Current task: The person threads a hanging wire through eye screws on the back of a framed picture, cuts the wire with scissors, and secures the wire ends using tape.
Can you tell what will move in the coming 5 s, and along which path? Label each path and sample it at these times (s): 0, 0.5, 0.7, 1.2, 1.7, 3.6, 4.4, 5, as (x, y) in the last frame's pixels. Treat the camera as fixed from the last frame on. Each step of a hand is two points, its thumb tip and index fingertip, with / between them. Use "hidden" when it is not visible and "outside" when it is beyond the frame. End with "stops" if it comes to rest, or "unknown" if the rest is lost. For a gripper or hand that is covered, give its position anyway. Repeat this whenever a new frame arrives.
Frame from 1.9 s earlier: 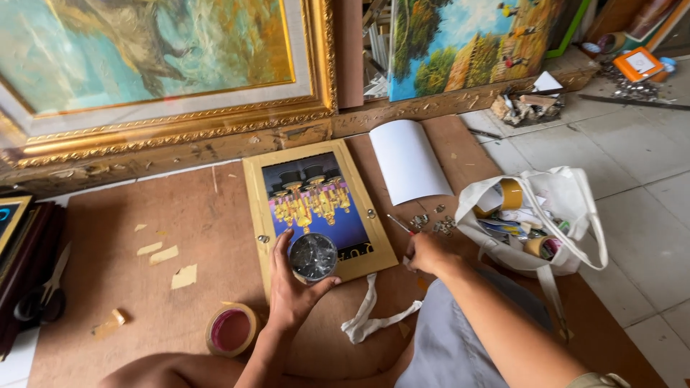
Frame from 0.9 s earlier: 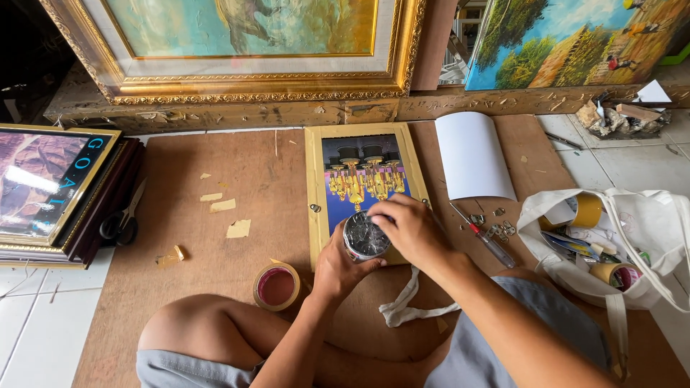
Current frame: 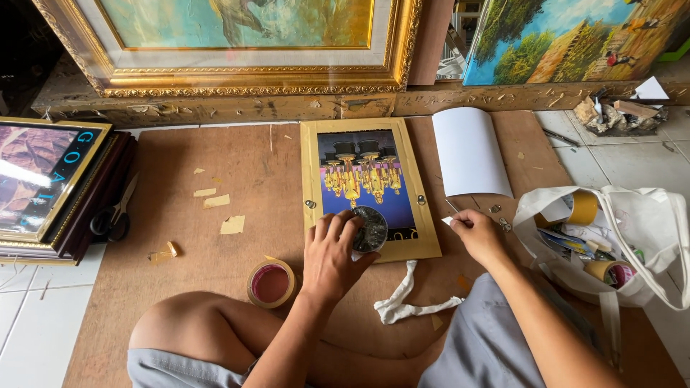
spool of white cord: (367, 231) (366, 226) (362, 223) (356, 221) (349, 223) (117, 243) (331, 164) (476, 149)
small razor blade: (447, 221) (386, 205) (379, 197) (374, 207) hidden hidden hidden hidden
left hand: (375, 258)/(361, 224) (365, 253)/(367, 224) (373, 248)/(371, 218) (378, 246)/(370, 242) (364, 246)/(363, 252) (53, 254)/(46, 262) (319, 116)/(279, 132) (518, 70)/(413, 105)
right hand: (452, 223)/(453, 220) (395, 205)/(392, 203) (384, 199)/(379, 201) (377, 208)/(376, 208) (342, 186)/(342, 188) (165, 245)/(152, 278) (399, 176)/(402, 177) (522, 121)/(521, 114)

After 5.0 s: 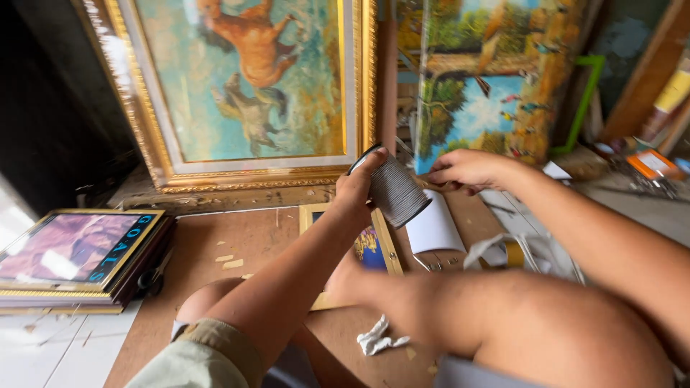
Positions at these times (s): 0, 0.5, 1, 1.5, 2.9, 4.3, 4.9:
spool of white cord: (392, 188) (322, 252) (376, 301) (357, 306) (332, 286) (344, 297) (331, 297)
plastic wrapper with red and blue label: hidden (291, 239) (348, 289) (211, 256) hidden hidden hidden
left hand: (391, 147)/(363, 172) (327, 228)/(296, 235) (350, 289)/(341, 282) (216, 257)/(204, 264) (332, 281)/(321, 263) (349, 325)/(339, 285) (339, 306)/(333, 274)
right hand: (426, 180)/(431, 178) (322, 234)/(316, 245) (378, 290)/(366, 297) (369, 289)/(361, 297) (359, 284)/(362, 270) (352, 293)/(352, 270) (342, 291)/(345, 271)

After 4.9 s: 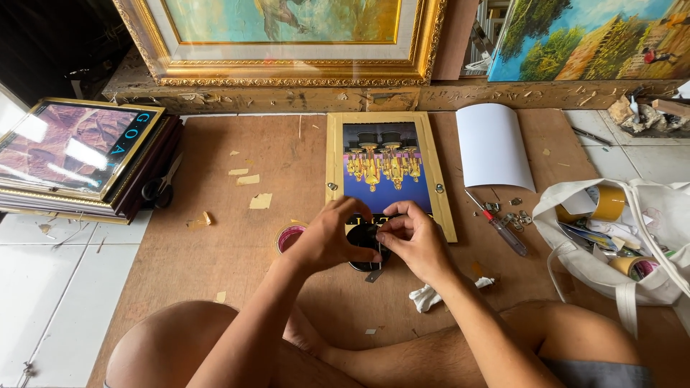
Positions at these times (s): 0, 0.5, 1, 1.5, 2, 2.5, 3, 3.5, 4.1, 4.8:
spool of white cord: (367, 248) (369, 250) (369, 250) (351, 275) (384, 260) stops
length of white cord: (379, 250) (379, 260) (378, 259) (363, 244) (345, 226) (348, 194) (296, 204) (337, 189) (351, 188) (409, 202)
left hand: (378, 260)/(371, 219) (386, 250)/(375, 244) (381, 253)/(370, 246) (399, 224)/(387, 221) (375, 190)/(361, 195) (293, 160)/(288, 172) (230, 151)/(227, 167) (233, 155)/(236, 171) (207, 153)/(211, 166) (397, 196)/(394, 183)
right hand: (381, 239)/(386, 214) (419, 228)/(424, 198) (402, 269)/(419, 259) (355, 309)/(354, 252) (329, 251)/(320, 253) (409, 217)/(409, 232) (371, 252)/(364, 266) (433, 203)/(420, 201) (486, 205)/(474, 227) (437, 195)/(426, 206)

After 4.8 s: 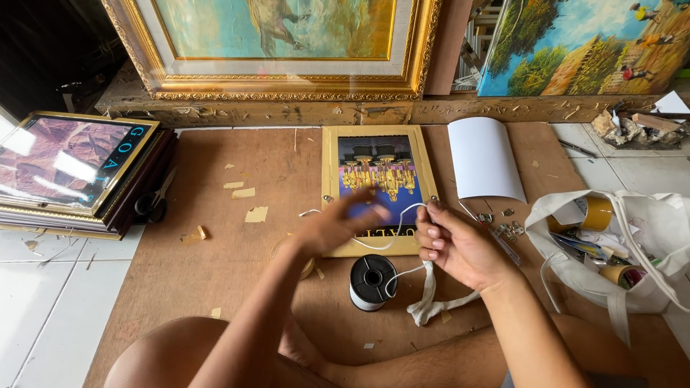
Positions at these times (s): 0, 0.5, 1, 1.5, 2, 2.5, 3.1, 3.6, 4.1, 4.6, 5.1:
spool of white cord: (372, 282) (372, 282) (372, 282) (372, 282) (372, 282) (372, 282) (372, 282) (372, 282) (372, 282) (391, 268) (503, 259)
length of white cord: (403, 212) (341, 183) (394, 175) (396, 219) (401, 172) (403, 187) (347, 176) (312, 196) (293, 224) (346, 219) (283, 223)
left hand: (391, 207)/(388, 194) (270, 149)/(284, 169) (303, 180)/(297, 195) (341, 179)/(346, 180) (306, 175)/(309, 166) (390, 183)/(393, 146) (263, 148)/(263, 149) (199, 167)/(200, 170) (371, 224)/(370, 223) (340, 223)/(340, 223) (362, 238)/(361, 235)
right hand: (430, 206)/(420, 216) (412, 216)/(403, 225) (494, 171)/(491, 171) (467, 193)/(489, 177) (503, 174)/(497, 178) (419, 192)/(417, 204) (443, 194)/(438, 206) (405, 216)/(401, 223) (390, 221)/(387, 222) (380, 270)/(397, 198) (497, 248)/(533, 231)

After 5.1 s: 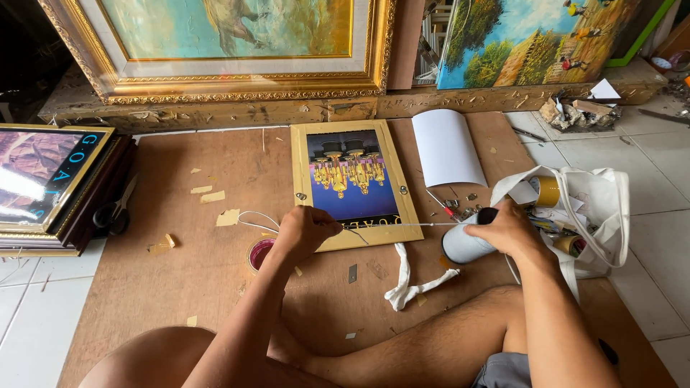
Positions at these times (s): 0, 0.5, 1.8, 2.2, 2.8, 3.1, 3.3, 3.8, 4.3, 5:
small razor blade: (353, 274) (353, 274) (353, 274) (352, 281) (359, 228) (362, 208) (368, 192) (382, 184) (371, 196) (371, 215)
length of white cord: (259, 221) (260, 221) (256, 213) (261, 217) (266, 220) (270, 221) (274, 219) (367, 252) (368, 261) (364, 270)
left hand: (338, 230)/(337, 227) (344, 236)/(341, 231) (323, 220)/(323, 217) (327, 229)/(326, 227) (341, 217)/(341, 214) (356, 214)/(355, 213) (365, 203)/(365, 208) (381, 191)/(372, 203) (375, 201)/(370, 212) (367, 215)/(363, 219)
right hand: (464, 228)/(495, 211) (351, 274)/(351, 273) (372, 218)/(369, 224) (361, 284)/(350, 278) (364, 233)/(366, 232) (369, 212)/(371, 217) (372, 200)/(374, 202) (382, 195)/(382, 195) (378, 207)/(379, 210) (377, 220)/(377, 233)

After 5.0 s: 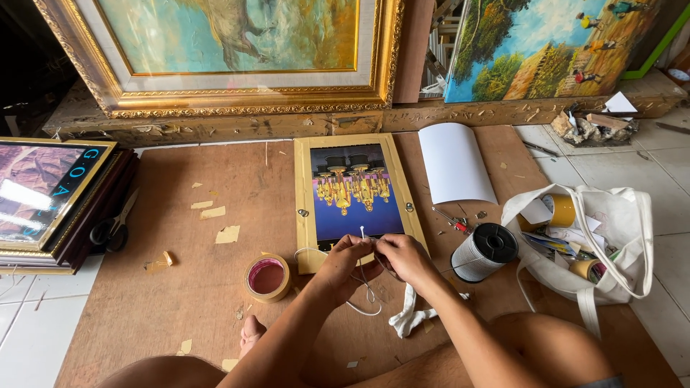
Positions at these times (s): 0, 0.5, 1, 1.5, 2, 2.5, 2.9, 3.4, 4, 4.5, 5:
small razor blade: (372, 240) (374, 240) (371, 247) (379, 244) (376, 231) (373, 244) (373, 244) (377, 241) (365, 307) (376, 309) (376, 309)
length of white cord: (364, 297) (361, 308) (363, 310) (365, 314) (363, 309) (365, 311) (365, 312) (364, 307) (340, 285) (352, 289) (280, 282)
left hand: (369, 238)/(365, 243) (378, 247)/(379, 255) (372, 254)/(368, 266) (371, 257)/(366, 261) (359, 253)/(359, 261) (361, 252)/(360, 263) (364, 253)/(365, 263) (368, 254)/(367, 265) (326, 231)/(337, 239) (358, 236)/(364, 248) (282, 204)/(296, 214)
right hand: (379, 244)/(379, 257) (378, 240)/(381, 251) (373, 247)/(376, 259) (381, 247)/(383, 251) (381, 240)/(380, 247) (378, 250)/(380, 258) (375, 251)/(381, 256) (382, 243)/(379, 252) (373, 315)/(382, 312) (362, 238)/(361, 229) (344, 231)/(338, 235)

